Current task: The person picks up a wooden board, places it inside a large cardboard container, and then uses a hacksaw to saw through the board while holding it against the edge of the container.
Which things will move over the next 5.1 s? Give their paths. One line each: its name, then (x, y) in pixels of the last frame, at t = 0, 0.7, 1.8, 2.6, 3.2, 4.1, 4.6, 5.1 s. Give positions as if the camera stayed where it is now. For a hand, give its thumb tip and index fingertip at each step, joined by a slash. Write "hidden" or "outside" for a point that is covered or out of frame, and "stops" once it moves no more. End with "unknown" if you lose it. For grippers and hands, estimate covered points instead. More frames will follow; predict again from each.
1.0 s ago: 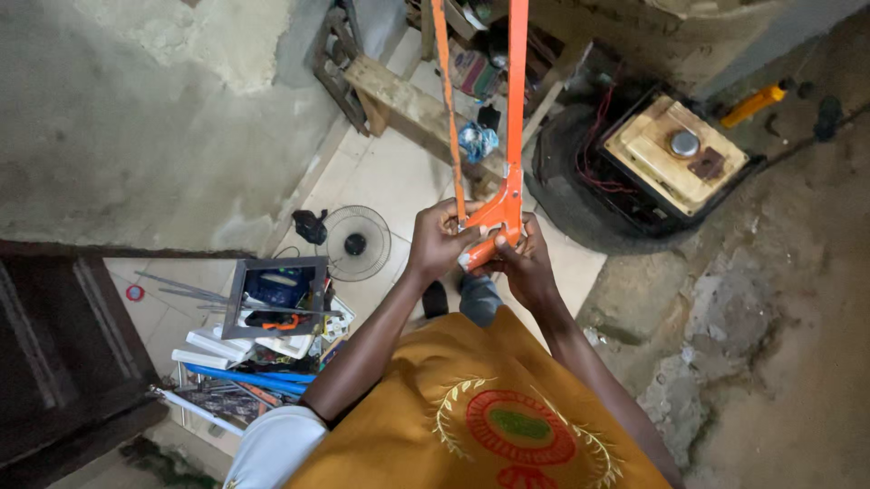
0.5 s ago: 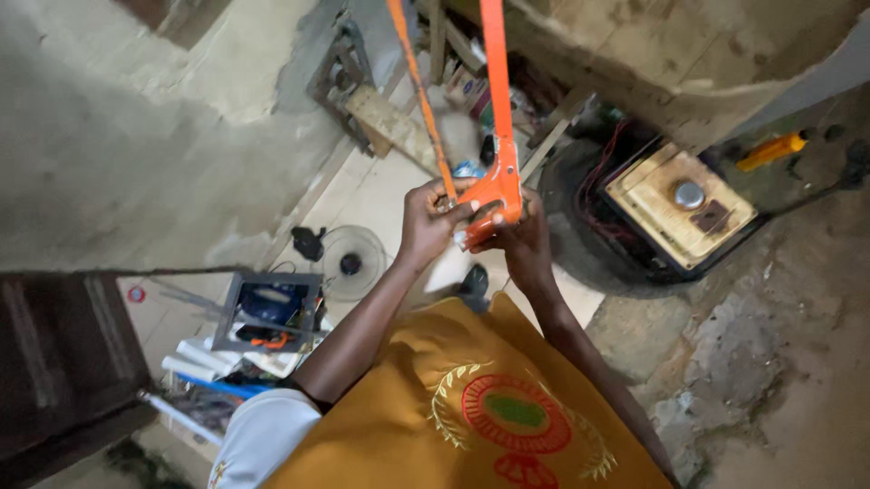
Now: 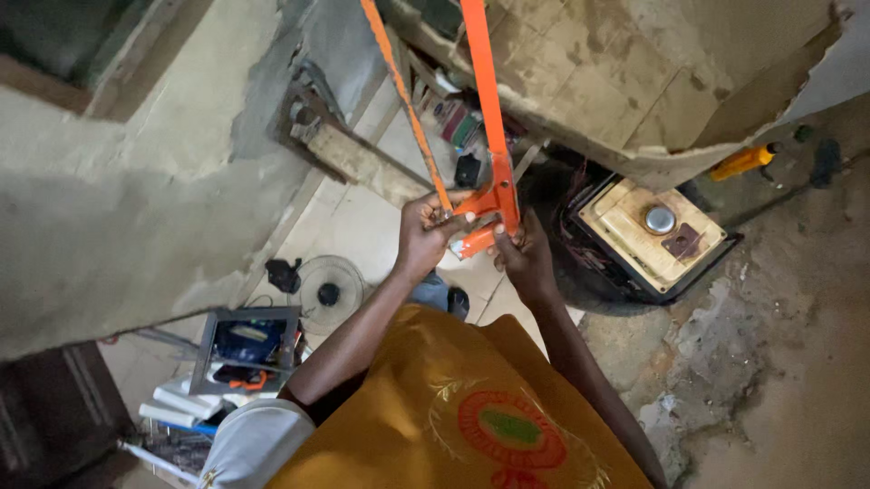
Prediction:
orange hacksaw: (487, 139) (539, 6) outside outside outside stops
small metal pins: hidden hidden hidden hidden outside (435, 115) (373, 247) (387, 314)
thin metal pin: hidden hidden hidden hidden outside (458, 100) (386, 236) (404, 289)
left hand: (472, 217)/(473, 195) (517, 85)/(516, 58) outside outside outside (453, 111)/(435, 89) (384, 241)/(363, 227) (392, 299)/(370, 292)
right hand: (496, 229)/(501, 215) (556, 84)/(552, 72) outside outside outside (465, 96)/(461, 85) (388, 236)/(386, 229) (408, 288)/(401, 282)

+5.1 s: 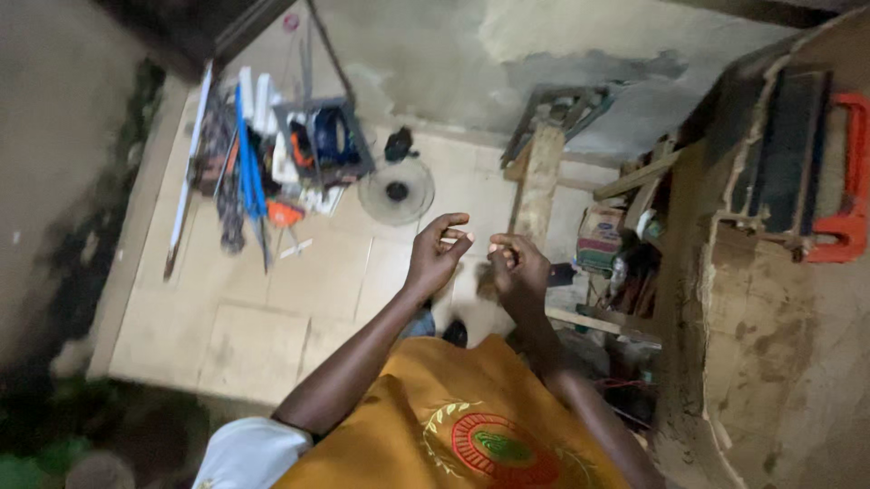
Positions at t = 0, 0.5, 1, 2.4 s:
small metal pins: (454, 239) (403, 293) (292, 323) (120, 261)
thin metal pin: (491, 244) (437, 287) (312, 311) (159, 241)
left hand: (471, 238)/(467, 217) (417, 289)/(407, 270) (304, 319)/(294, 302) (130, 250)/(117, 241)
right hand: (495, 248)/(495, 239) (441, 290)/(440, 285) (321, 323)/(321, 317) (152, 246)/(155, 243)

